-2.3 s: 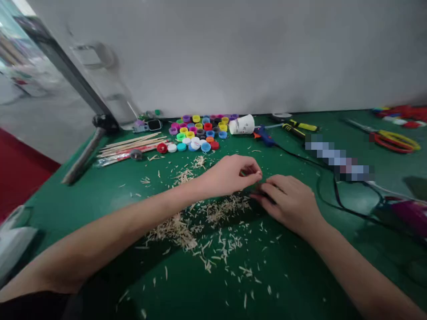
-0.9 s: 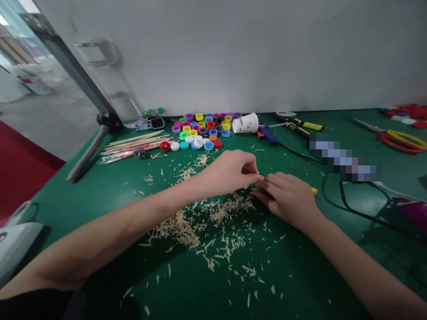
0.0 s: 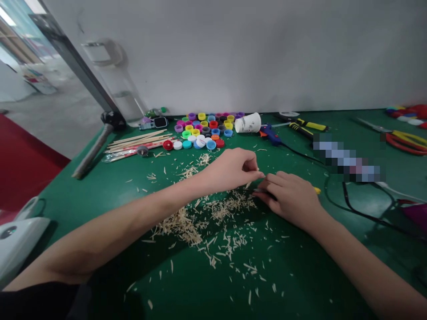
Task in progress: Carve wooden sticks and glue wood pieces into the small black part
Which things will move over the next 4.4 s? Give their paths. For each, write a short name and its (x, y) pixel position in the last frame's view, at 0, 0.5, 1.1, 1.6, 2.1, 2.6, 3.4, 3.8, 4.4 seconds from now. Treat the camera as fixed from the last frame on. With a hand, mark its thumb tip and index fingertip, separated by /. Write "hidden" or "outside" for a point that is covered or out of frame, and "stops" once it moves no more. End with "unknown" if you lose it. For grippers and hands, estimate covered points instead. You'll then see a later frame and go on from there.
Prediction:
yellow utility knife: (279, 188) (280, 189) (307, 213) (274, 186) (294, 230) (310, 237) (282, 180) (289, 203) (289, 190)
short carved wooden stick: (260, 177) (263, 181) (243, 164) (221, 146) (224, 154) (226, 159) (233, 164) (234, 163) (237, 169)
left hand: (263, 176)/(253, 177) (266, 182)/(259, 184) (257, 153)/(252, 158) (231, 133)/(222, 139) (233, 141)/(223, 146) (236, 150)/(227, 155) (242, 165)/(234, 167) (242, 166)/(236, 168) (245, 171)/(239, 173)
right hand: (256, 193)/(264, 192) (256, 193)/(270, 192) (310, 217)/(297, 211) (275, 191)/(271, 188) (296, 234)/(291, 234) (315, 237)/(311, 242) (283, 186)/(282, 183) (289, 208)/(287, 210) (291, 195)/(292, 198)

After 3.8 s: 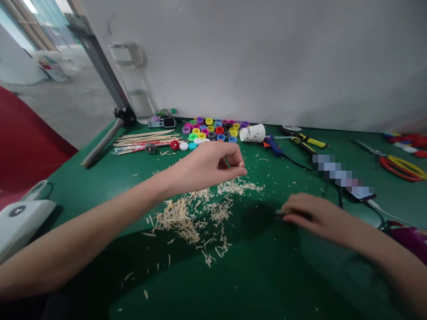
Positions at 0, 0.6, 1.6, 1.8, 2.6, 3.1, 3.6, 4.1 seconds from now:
yellow utility knife: (286, 212) (286, 200) (275, 236) outside (169, 304) (125, 264) (175, 242) (211, 225)
short carved wooden stick: (239, 169) (242, 174) (209, 168) (213, 152) (224, 161) (274, 161) hidden (288, 143)
left hand: (247, 173)/(240, 174) (249, 177)/(243, 179) (218, 162)/(211, 163) (226, 142)/(216, 144) (242, 151)/(232, 150) (309, 142)/(284, 145) unknown
right hand: (285, 217)/(282, 219) (288, 206)/(288, 208) (271, 243)/(266, 240) outside (153, 305)/(161, 291) (138, 268)/(144, 261) (189, 195)/(191, 191) (219, 239)/(222, 241)

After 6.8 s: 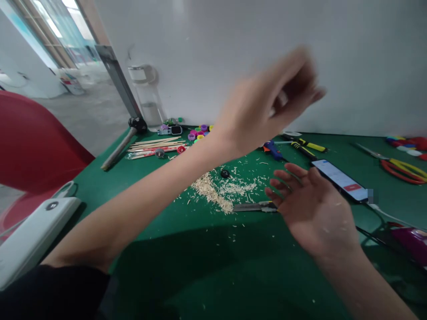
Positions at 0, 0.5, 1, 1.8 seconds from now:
yellow utility knife: (266, 207) (266, 207) (266, 207) (301, 218)
short carved wooden stick: hidden (234, 177) (242, 182) (242, 181)
left hand: (292, 137)/(288, 136) (235, 172)/(240, 172) (246, 178)/(248, 180) (246, 179)/(248, 181)
right hand: (309, 169)/(286, 169) (280, 199)/(280, 187) unknown

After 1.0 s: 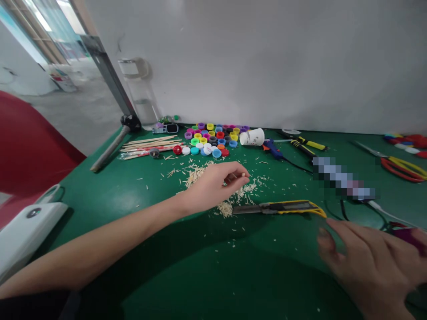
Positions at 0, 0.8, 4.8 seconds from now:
yellow utility knife: (284, 208) (309, 226) (286, 232)
left hand: (247, 180)/(249, 182) (247, 181)/(249, 183) (245, 189)/(250, 191)

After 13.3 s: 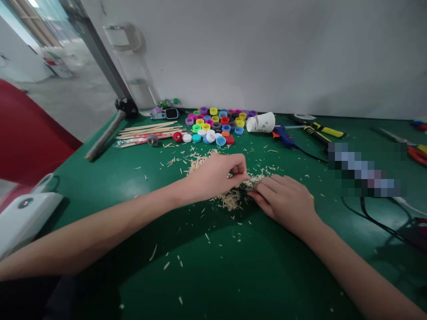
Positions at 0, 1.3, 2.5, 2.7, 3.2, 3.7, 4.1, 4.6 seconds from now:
yellow utility knife: (253, 187) (256, 186) (260, 185) (260, 187) (260, 185) (260, 185) (271, 188) (261, 183)
left hand: (246, 176)/(242, 178) (248, 175)/(242, 178) (247, 176)/(244, 180) (246, 176)/(245, 180) (244, 174)/(248, 179) (243, 175)/(250, 180) (246, 175)/(252, 183) (242, 170)/(248, 178)
right hand: (252, 193)/(260, 192) (254, 193)/(261, 193) (258, 190)/(265, 190) (258, 190)/(265, 190) (260, 189)/(267, 189) (258, 191)/(265, 191) (255, 189)/(262, 190) (260, 185)/(266, 186)

